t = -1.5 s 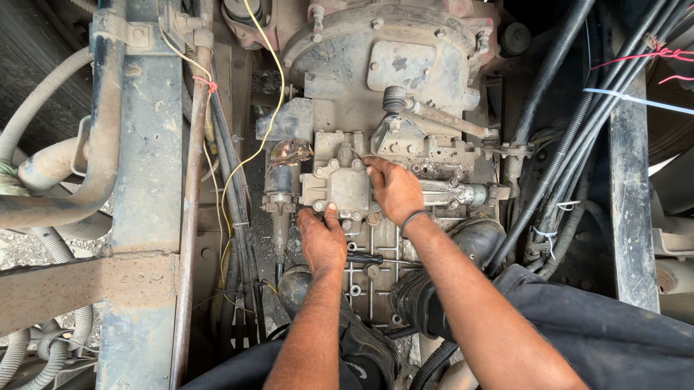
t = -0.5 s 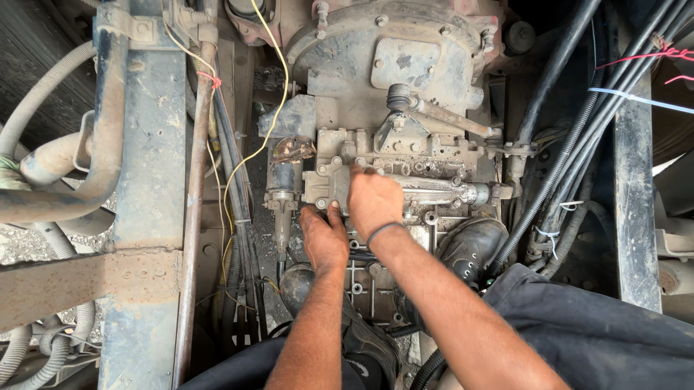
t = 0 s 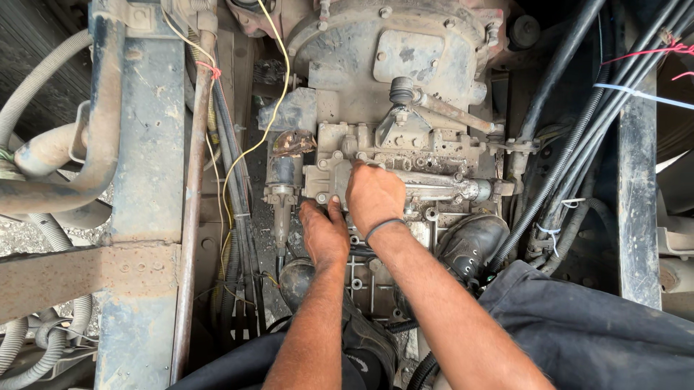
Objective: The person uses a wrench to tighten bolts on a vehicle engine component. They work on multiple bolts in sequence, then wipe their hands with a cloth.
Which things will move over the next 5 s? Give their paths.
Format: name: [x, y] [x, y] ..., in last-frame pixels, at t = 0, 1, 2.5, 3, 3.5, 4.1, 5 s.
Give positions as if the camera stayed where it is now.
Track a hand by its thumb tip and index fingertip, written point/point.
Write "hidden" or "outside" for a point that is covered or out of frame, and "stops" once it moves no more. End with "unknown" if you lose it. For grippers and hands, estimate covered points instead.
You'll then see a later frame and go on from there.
thin flat metal blade tool: [355, 160] [358, 154] hidden hidden hidden [358, 151] [376, 134]
right hand: [358, 179]/[359, 175] [357, 173]/[361, 175] [351, 163]/[356, 166] [350, 173]/[352, 172] [350, 169]/[353, 163] [355, 158]/[359, 149] [353, 166]/[350, 156]

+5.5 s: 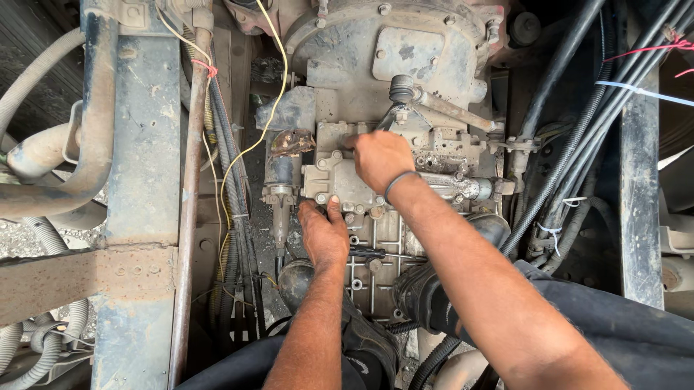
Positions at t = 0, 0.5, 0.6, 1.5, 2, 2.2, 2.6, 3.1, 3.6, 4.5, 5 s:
thin flat metal blade tool: [385, 121] [388, 114] [387, 115] [373, 149] [367, 143] [360, 155] [349, 170] [346, 166] [344, 162] [343, 165] [350, 166]
right hand: [358, 150]/[347, 143] [360, 140]/[352, 138] [361, 144]/[352, 142] [385, 155]/[380, 147] [382, 146]/[373, 144] [374, 160]/[365, 156] [351, 183]/[350, 176] [347, 171]/[342, 171] [349, 169]/[342, 170] [352, 172]/[350, 170] [355, 176]/[348, 176]

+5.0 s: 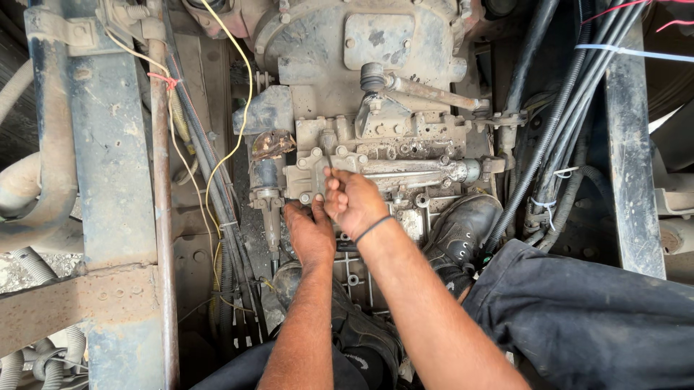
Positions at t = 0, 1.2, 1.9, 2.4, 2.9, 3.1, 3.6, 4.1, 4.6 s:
thin flat metal blade tool: [330, 163] [325, 178] [315, 182] [324, 179] [321, 179] [322, 178] [322, 183] [353, 169] [352, 186]
right hand: [337, 172]/[329, 173] [344, 198]/[340, 186] [329, 193]/[322, 198] [334, 192]/[326, 192] [332, 194]/[325, 194] [335, 190]/[328, 191] [332, 193]/[326, 196] [367, 188]/[365, 184] [362, 208]/[366, 207]

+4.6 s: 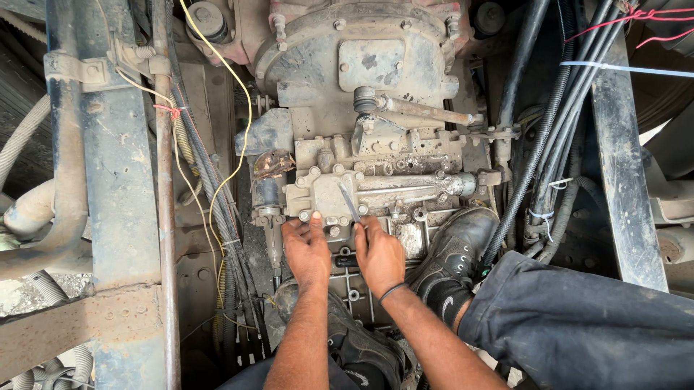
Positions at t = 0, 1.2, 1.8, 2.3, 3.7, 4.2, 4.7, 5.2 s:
thin flat metal blade tool: [349, 203] [393, 177] [407, 180] [407, 180] [409, 180] [374, 213] [412, 199] [408, 201]
left hand: [317, 216]/[302, 220] [334, 231]/[319, 241] [347, 230]/[335, 244] [326, 261]/[322, 241] [334, 231]/[331, 235] [345, 219]/[320, 194] [341, 219]/[313, 194] [340, 218]/[312, 193]
right hand: [359, 224]/[363, 223] [401, 199]/[398, 205] [409, 202]/[407, 210] [410, 200]/[408, 209] [411, 200]/[412, 205] [378, 233]/[380, 230] [429, 206]/[428, 198] [413, 200]/[415, 196]

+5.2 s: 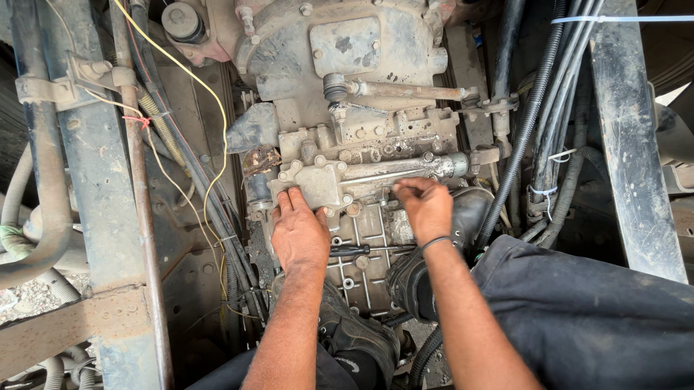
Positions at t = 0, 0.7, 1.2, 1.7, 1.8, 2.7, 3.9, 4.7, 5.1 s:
thin flat metal blade tool: [391, 188] [386, 182] [387, 189] [389, 193] [387, 194] [363, 206] [373, 196] [365, 201] [375, 201]
right hand: [397, 187]/[399, 183] [376, 186]/[376, 182] [381, 190]/[379, 187] [383, 198]/[386, 193] [383, 197]/[386, 195] [357, 215]/[357, 214] [376, 197]/[375, 197] [367, 203]/[372, 206] [378, 206]/[377, 205]

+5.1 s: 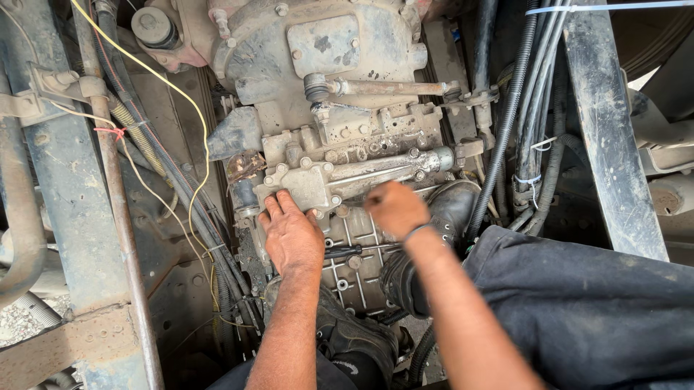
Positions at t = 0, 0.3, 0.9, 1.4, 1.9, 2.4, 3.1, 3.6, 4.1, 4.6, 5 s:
thin flat metal blade tool: [363, 200] [416, 179] hidden hidden hidden hidden [446, 176] [446, 176] [441, 182] [453, 173] [464, 158]
right hand: [367, 205]/[366, 204] [424, 183]/[424, 183] [409, 186]/[410, 190] [420, 183]/[418, 183] [417, 185]/[416, 184] [440, 176]/[436, 178] [458, 174]/[454, 172] [450, 178]/[449, 172] [438, 183]/[436, 178] [455, 176]/[456, 169] [474, 155]/[471, 151]

